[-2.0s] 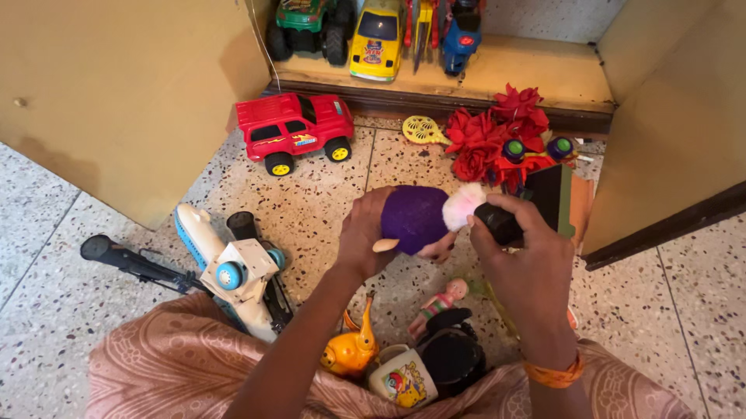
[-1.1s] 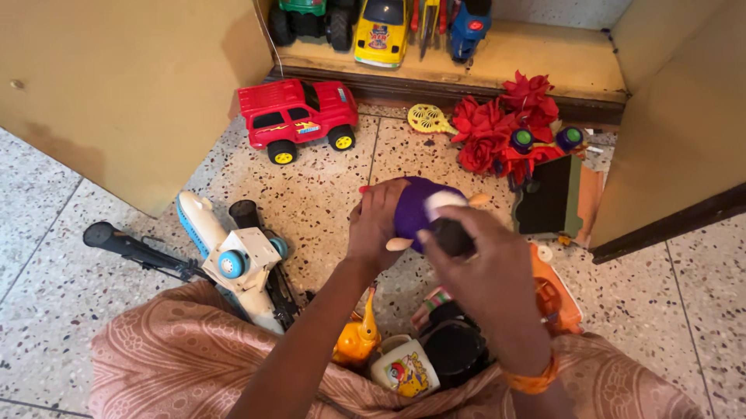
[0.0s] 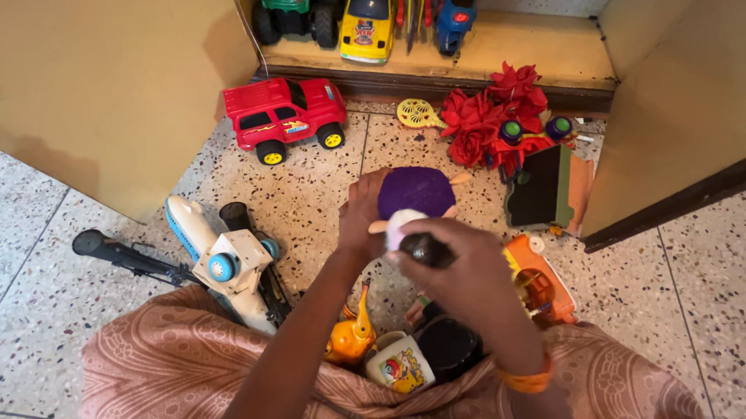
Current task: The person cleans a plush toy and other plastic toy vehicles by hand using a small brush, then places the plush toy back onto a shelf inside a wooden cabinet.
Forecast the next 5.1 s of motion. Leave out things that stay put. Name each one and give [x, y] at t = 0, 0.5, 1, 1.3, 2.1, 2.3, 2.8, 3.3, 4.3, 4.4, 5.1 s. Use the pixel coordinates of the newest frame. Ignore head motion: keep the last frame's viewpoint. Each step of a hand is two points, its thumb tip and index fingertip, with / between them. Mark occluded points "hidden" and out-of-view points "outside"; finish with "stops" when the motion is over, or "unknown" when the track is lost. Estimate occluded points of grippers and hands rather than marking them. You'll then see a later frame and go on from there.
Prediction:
purple plush toy: [410, 198] [410, 202] [407, 203] [401, 203] [410, 198] [410, 197] [400, 209] [402, 212] [407, 203] [410, 203] [404, 200]
small brush with black handle and pink-white bristles: [417, 241] [481, 205] [478, 207] [442, 216] [402, 246] [425, 234] [445, 214] [450, 206] [479, 199] [481, 198] [457, 230]
left hand: [398, 224]/[384, 167] [404, 234]/[387, 170] [402, 230]/[385, 171] [406, 231]/[382, 169] [401, 227]/[383, 170] [411, 229]/[386, 171] [404, 235]/[388, 176] [398, 242]/[388, 181] [405, 230]/[384, 170] [404, 231]/[385, 170] [400, 228]/[381, 171]
right hand: [390, 259]/[402, 232] [477, 202]/[493, 187] [463, 204]/[478, 190] [428, 228]/[433, 212] [398, 253]/[398, 238] [423, 239]/[422, 219] [419, 220]/[438, 199] [440, 205]/[454, 191] [470, 198]/[494, 184] [472, 199]/[494, 185] [439, 232]/[446, 217]

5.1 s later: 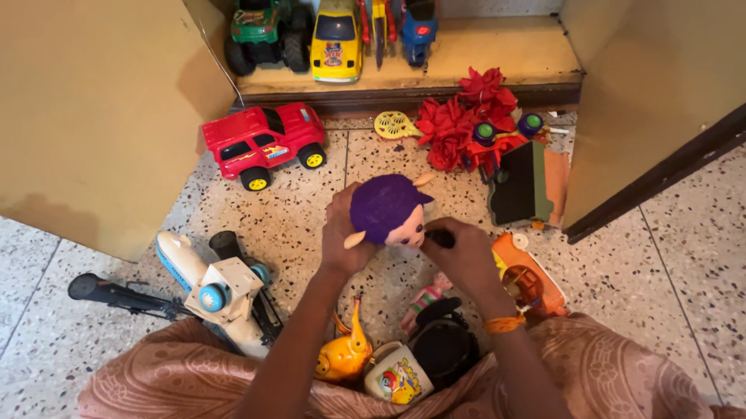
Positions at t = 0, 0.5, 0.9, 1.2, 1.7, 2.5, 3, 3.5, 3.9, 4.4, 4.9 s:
purple plush toy: [384, 212] [375, 213] [373, 212] [370, 211] [374, 205] [376, 197] [383, 196] [381, 199] [379, 198] [377, 198] [367, 211]
small brush with black handle and pink-white bristles: [436, 236] [433, 211] [438, 210] [410, 219] [390, 229] [406, 214] [382, 244] [397, 246] [423, 210] [420, 217] [413, 219]
left hand: [383, 239]/[359, 186] [385, 235]/[353, 185] [384, 237]/[362, 187] [390, 238]/[359, 187] [384, 220]/[361, 173] [387, 230]/[358, 175] [384, 220]/[357, 171] [381, 217]/[357, 173] [384, 231]/[355, 175] stops
right hand: [419, 239]/[425, 225] [434, 212]/[431, 206] [443, 211]/[444, 198] [414, 231]/[415, 210] [382, 250]/[377, 229] [396, 229]/[412, 205] [376, 256]/[380, 230] [393, 256]/[396, 231] [414, 224]/[431, 201] [411, 223]/[427, 199] [407, 235]/[413, 210]

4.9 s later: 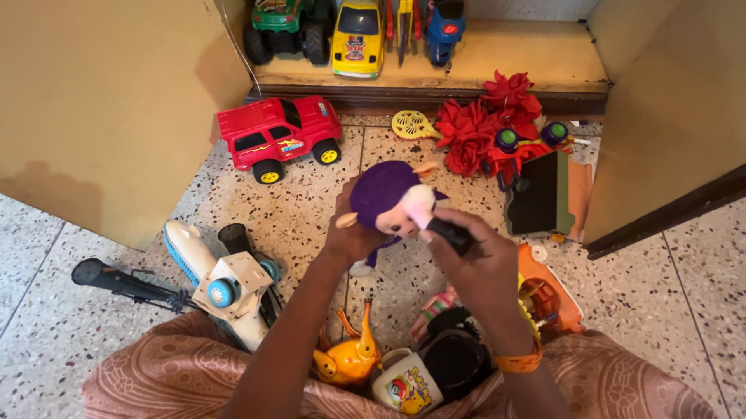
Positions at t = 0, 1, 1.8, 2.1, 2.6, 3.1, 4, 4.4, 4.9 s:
purple plush toy: [382, 211] [383, 206] [382, 205] [389, 202] [397, 204] [392, 211] [368, 263] stops
small brush with black handle and pink-white bristles: [435, 222] [425, 238] [408, 241] [385, 265] [475, 208] [399, 251] [430, 241] [439, 242] [468, 226]
left hand: [397, 231]/[386, 183] [403, 229]/[376, 177] [386, 233]/[388, 203] [393, 230]/[372, 176] [406, 234]/[392, 183] [393, 226]/[384, 180] [394, 272]/[372, 230] stops
right hand: [427, 239]/[434, 213] [421, 249]/[425, 227] [398, 258]/[407, 234] [383, 281]/[387, 254] [463, 215]/[480, 194] [392, 264]/[400, 241] [428, 256]/[430, 238] [425, 253]/[431, 235] [462, 229]/[473, 213]

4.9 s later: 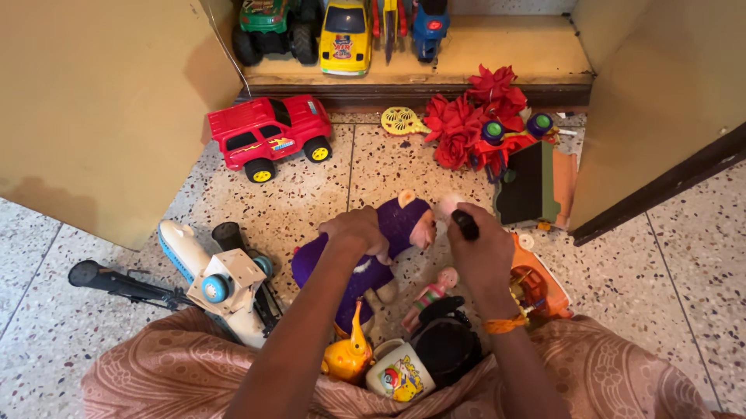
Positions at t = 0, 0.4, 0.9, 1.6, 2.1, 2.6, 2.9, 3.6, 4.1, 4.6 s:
purple plush toy: [364, 257] [362, 257] [363, 256] [363, 257] [344, 244] [343, 247] [344, 243] [343, 244] [347, 261] [342, 244]
small brush with black handle and pink-white bristles: [458, 218] [425, 235] [455, 218] [408, 255] [437, 232] [417, 237] [423, 239] [420, 227] [437, 244] [445, 239]
left hand: [387, 264]/[366, 228] [386, 262]/[366, 227] [389, 262]/[367, 228] [387, 262]/[369, 229] [375, 232]/[373, 214] [380, 266]/[361, 193] [382, 260]/[362, 199] [384, 259]/[364, 203] [371, 266]/[361, 238] [388, 264]/[376, 204]
right hand: [452, 220]/[462, 204] [414, 250]/[418, 232] [451, 226]/[459, 206] [401, 272]/[401, 256] [433, 237]/[440, 220] [413, 250]/[417, 231] [418, 243]/[424, 229] [416, 238]/[424, 218] [431, 250]/[435, 235] [439, 243]/[447, 229]

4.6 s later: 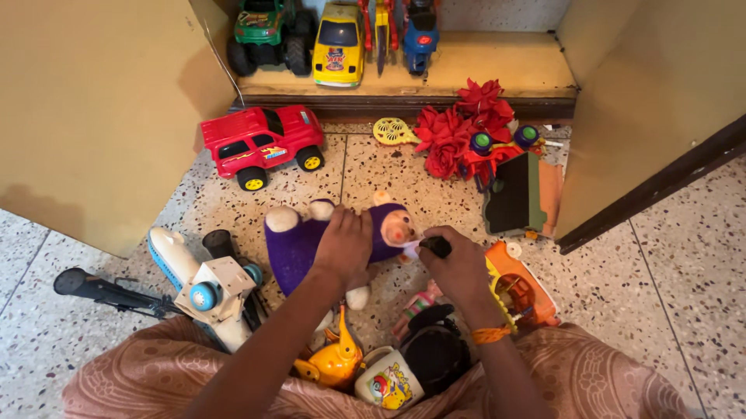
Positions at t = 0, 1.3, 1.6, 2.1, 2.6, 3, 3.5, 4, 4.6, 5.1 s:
purple plush toy: [326, 253] [322, 261] [321, 264] [322, 263] [322, 265] [334, 267] [335, 266] [332, 263] [327, 261] [338, 247]
small brush with black handle and pink-white bristles: [427, 247] [416, 238] [381, 250] [413, 238] [383, 250] [389, 240] [382, 244] [383, 243] [399, 242] [378, 237]
left hand: [373, 273]/[360, 213] [377, 266]/[352, 229] [374, 266]/[351, 229] [379, 266]/[352, 229] [350, 264]/[337, 227] [357, 286]/[347, 235] [358, 288]/[340, 223] [356, 284]/[338, 229] [346, 267]/[331, 227] [335, 259]/[272, 229]
right hand: [421, 251]/[429, 237] [406, 250]/[414, 236] [384, 260]/[381, 243] [403, 249]/[410, 235] [379, 259]/[386, 243] [382, 252]/[389, 234] [378, 251]/[383, 234] [378, 250]/[385, 231] [395, 245]/[404, 230] [382, 250]/[382, 229]

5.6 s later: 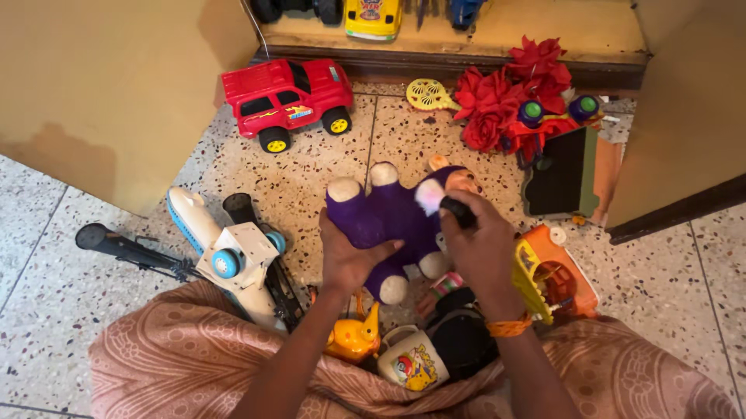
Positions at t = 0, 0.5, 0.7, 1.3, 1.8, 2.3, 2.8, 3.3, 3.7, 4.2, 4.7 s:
purple plush toy: [389, 221] [399, 219] [398, 220] [403, 221] stops
small brush with black handle and pink-white bristles: [445, 204] [445, 205] [436, 209] [462, 197] [458, 199] [482, 197] [481, 198] [485, 196] [477, 196] [458, 206] [446, 206]
right hand: [444, 210]/[450, 190] [442, 219]/[449, 201] [429, 219]/[437, 202] [457, 208]/[466, 188] [457, 207]/[462, 190] [477, 202]/[509, 177] [476, 204]/[497, 175] [476, 201]/[499, 177] [474, 202]/[492, 184] [455, 207]/[474, 185] [465, 201]/[464, 192]

